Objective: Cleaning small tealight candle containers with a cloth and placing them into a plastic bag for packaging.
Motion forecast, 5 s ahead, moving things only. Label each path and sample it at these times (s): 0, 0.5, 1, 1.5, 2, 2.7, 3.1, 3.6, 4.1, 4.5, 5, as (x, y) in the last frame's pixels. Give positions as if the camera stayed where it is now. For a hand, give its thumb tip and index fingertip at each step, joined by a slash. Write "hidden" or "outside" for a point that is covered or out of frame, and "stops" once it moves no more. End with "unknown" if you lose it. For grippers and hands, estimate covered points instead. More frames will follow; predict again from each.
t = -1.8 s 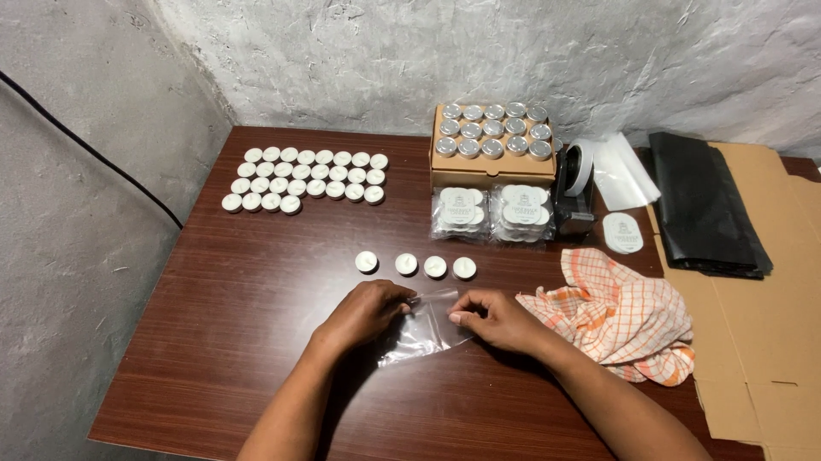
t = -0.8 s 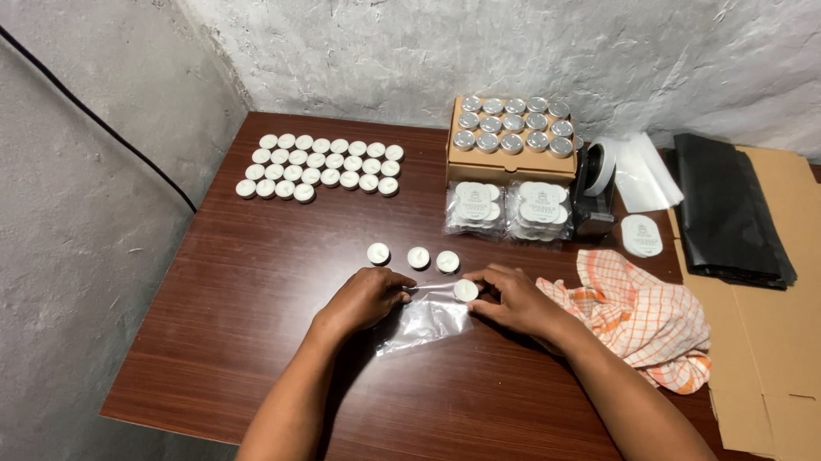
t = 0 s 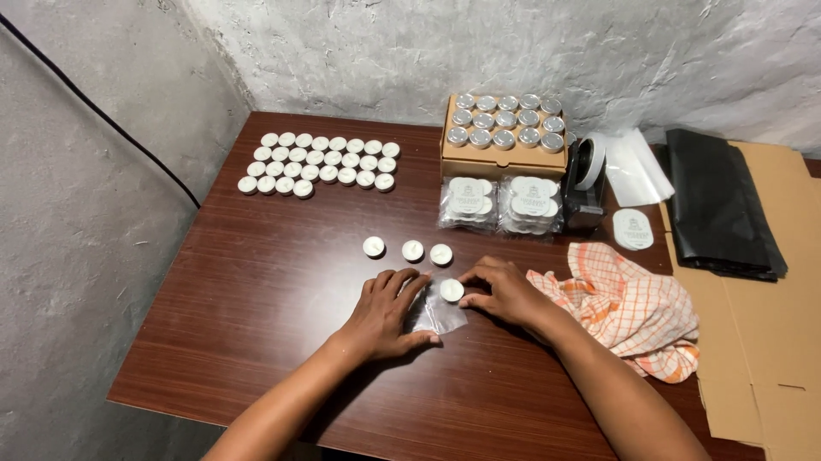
clear plastic bag: (434, 311) (427, 305) (419, 302) (399, 304) (400, 303) (397, 305) (393, 306) (376, 303) (344, 296) (352, 299) (353, 299)
white tealight candle: (452, 291) (437, 304) (404, 312) stops
white tealight candle: (441, 255) (441, 255) (441, 255) (439, 257) (432, 281) (417, 288) (400, 289) (328, 289) stops
white tealight candle: (413, 250) (413, 250) (413, 250) (413, 250) (413, 250) (413, 250) (413, 250) (413, 250) (414, 250) (401, 273) (391, 281)
left hand: (438, 343)/(427, 278) (430, 328)/(414, 277) (420, 325)/(403, 278) (393, 340)/(382, 279) (392, 338)/(384, 277) (387, 336)/(385, 281) (386, 337)/(383, 283) (366, 336)/(366, 282) (329, 323)/(328, 274) (340, 327)/(338, 276) (342, 327)/(339, 276)
right hand: (462, 304)/(461, 282) (462, 301)/(453, 292) (469, 287)/(455, 283) (443, 273)/(442, 248) (439, 297)/(439, 272) (432, 300)/(431, 275) (424, 295)/(424, 286) (430, 279)/(425, 266) (413, 267)/(418, 239) (399, 290)/(402, 265) (395, 296)/(393, 266)

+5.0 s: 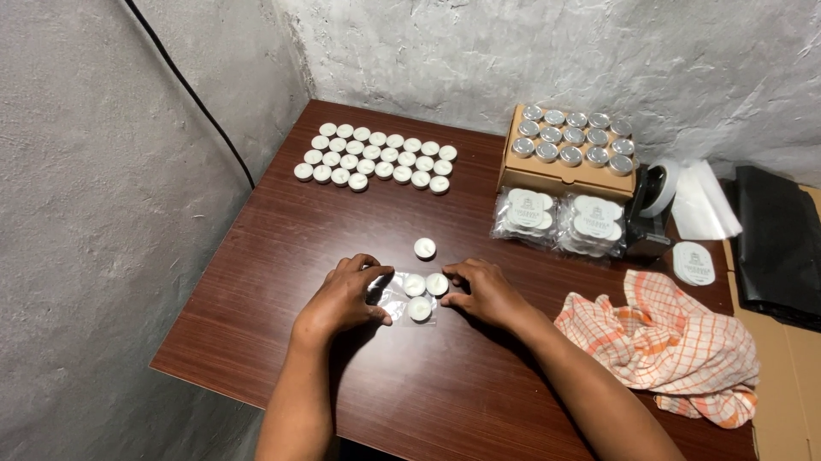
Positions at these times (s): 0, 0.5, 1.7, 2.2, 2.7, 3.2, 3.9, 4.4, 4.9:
clear plastic bag: (404, 298) (393, 294) (450, 301) (471, 306) (474, 308) (474, 306) (470, 307) stops
white tealight candle: (419, 309) (419, 309) (419, 309) (419, 309) (419, 309) (472, 314) (459, 317) stops
white tealight candle: (414, 286) (414, 286) (414, 286) (414, 286) (414, 286) (494, 295) (480, 299) (477, 299) (473, 298)
white tealight candle: (436, 284) (422, 278) (479, 283) (479, 283) (484, 286) (475, 285) (468, 292) stops
white tealight candle: (425, 248) (425, 248) (511, 312) (500, 313) (493, 311) (490, 311) (480, 317) stops
left hand: (392, 325)/(392, 273) (378, 320)/(378, 271) (439, 330)/(436, 280) (468, 333)/(460, 281) (473, 335)/(465, 281) (475, 338)/(466, 276) (471, 339)/(464, 279) (471, 338)/(463, 279) (457, 338)/(456, 286)
right hand: (443, 301)/(443, 271) (434, 286)/(434, 279) (511, 331)/(510, 301) (511, 325)/(509, 297) (510, 319)/(507, 290) (506, 314)/(502, 293) (494, 319)/(495, 299) (494, 315)/(498, 306) (514, 341)/(490, 330)

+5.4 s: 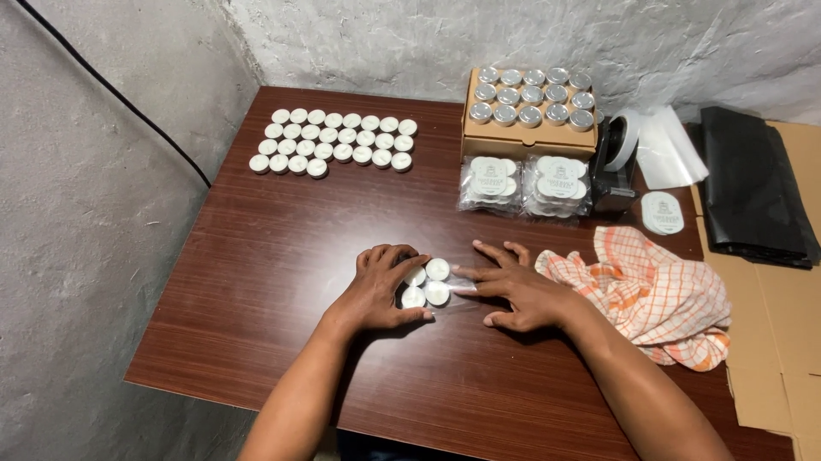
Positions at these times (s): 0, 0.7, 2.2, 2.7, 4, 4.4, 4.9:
clear plastic bag: (436, 284) (437, 287) (445, 284) (453, 282) (460, 298) stops
white tealight candle: (413, 298) (408, 297) (416, 298) (437, 310) (468, 324) stops
white tealight candle: (416, 275) hidden hidden hidden (442, 320) stops
white tealight candle: (437, 269) (431, 274) (435, 271) (439, 275) (446, 295) stops
white tealight candle: (437, 293) (433, 298) (440, 294) (454, 295) (472, 300) stops
orange and white checked cloth: (652, 295) (652, 295) (665, 295) (670, 305) (663, 302) stops
white oval printed label: (662, 213) (662, 213) (662, 213) (662, 213) (672, 208) (698, 197) (554, 247)
left hand: (434, 318)/(428, 262) (437, 322)/(431, 262) (449, 315)/(435, 256) (446, 304)/(430, 259) (437, 297)/(432, 269) stops
right hand: (481, 325)/(457, 296) (477, 323)/(449, 301) (527, 305)/(537, 279) (604, 277)/(602, 254) (674, 201)/(690, 200) (704, 192)/(720, 164) (557, 250)/(558, 222)

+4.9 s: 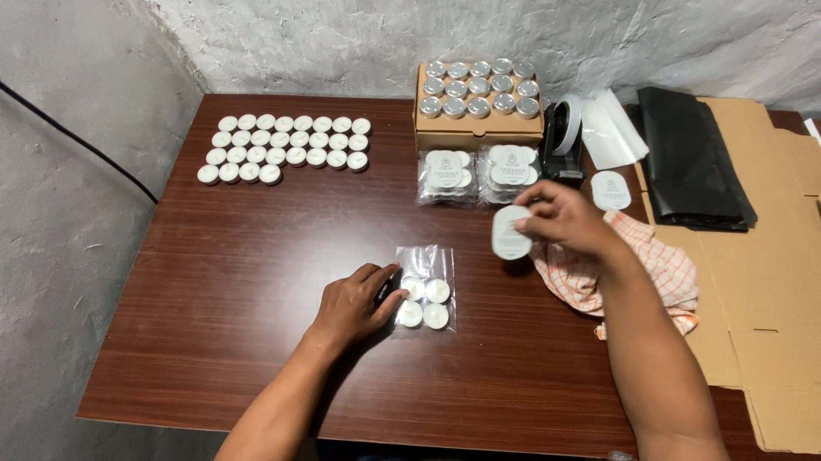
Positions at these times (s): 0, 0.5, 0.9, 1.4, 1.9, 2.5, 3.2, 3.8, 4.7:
white oval printed label: (512, 232) (477, 249) (483, 251) (483, 251) (446, 223) (427, 245) (425, 276) (424, 279) (422, 288)
left hand: (403, 292)/(396, 268) (404, 294)/(398, 269) (405, 296)/(401, 271) (406, 300)/(400, 273) (411, 326)/(404, 284) (411, 340)/(403, 299) (410, 341)/(410, 289) (412, 337)/(411, 290) (409, 340)/(400, 295)
right hand: (514, 234)/(513, 207) (485, 239)/(486, 224) (492, 240)/(490, 224) (488, 240)/(488, 224) (458, 213)/(462, 200) (438, 229)/(440, 219) (431, 241)/(433, 249) (428, 257)/(428, 256) (416, 263)/(424, 259)

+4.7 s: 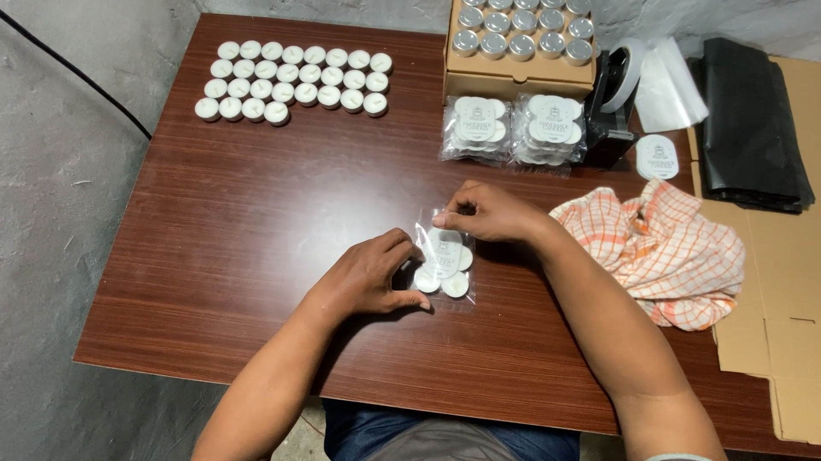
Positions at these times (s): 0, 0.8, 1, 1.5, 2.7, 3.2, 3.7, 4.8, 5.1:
clear plastic bag: (444, 257) (445, 259) (445, 259) (446, 259) (446, 260) (448, 256) (454, 229) (462, 189) (461, 204)
white tealight candle: (454, 284) (454, 284) (454, 284) (454, 284) (457, 287) (460, 287) (468, 248) hidden hidden
white tealight candle: (462, 259) (462, 259) (462, 259) (462, 259) (466, 260) (468, 261) (475, 228) hidden hidden
white oval printed label: (444, 252) (442, 258) (442, 259) (444, 267) (440, 268) (442, 267) (450, 235) hidden hidden
left hand: (428, 307)/(421, 258) (429, 302)/(413, 267) (430, 302)/(413, 267) (430, 304)/(418, 262) (420, 237)/(414, 231) (427, 235)/(420, 239) (428, 203)/(427, 200) (426, 182)/(423, 164) (431, 213)/(426, 183)
right hand: (439, 225)/(446, 221) (438, 230)/(443, 228) (441, 231)/(450, 229) (437, 227)/(456, 235) (483, 235)/(484, 234) (478, 239)/(477, 239) (491, 208)/(487, 195) (504, 179)/(501, 169) (496, 208)/(494, 203)

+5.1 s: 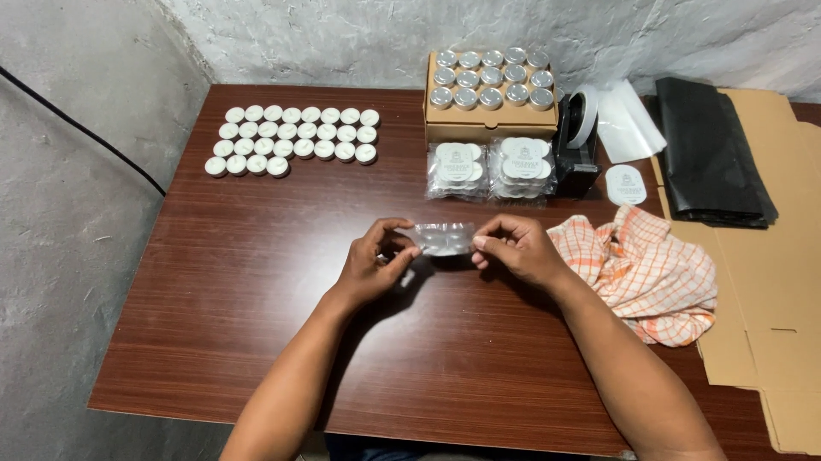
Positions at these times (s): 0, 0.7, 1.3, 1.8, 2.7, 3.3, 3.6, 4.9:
clear plastic bag: (444, 239) (445, 257) (444, 256) (445, 255) (450, 259) stops
piece of clear tape: hidden hidden hidden hidden hidden (582, 155) (586, 161) (454, 247)
left hand: (416, 250)/(411, 223) (422, 268)/(417, 266) (421, 263)/(416, 258) (433, 261)/(434, 258) (435, 268)/(432, 264) stops
right hand: (476, 242)/(474, 237) (474, 270)/(474, 270) (474, 260)/(472, 265) (470, 261)/(474, 267) (552, 218)/(542, 215) (585, 163)/(588, 165) (588, 161)/(594, 165) (464, 253)/(461, 243)

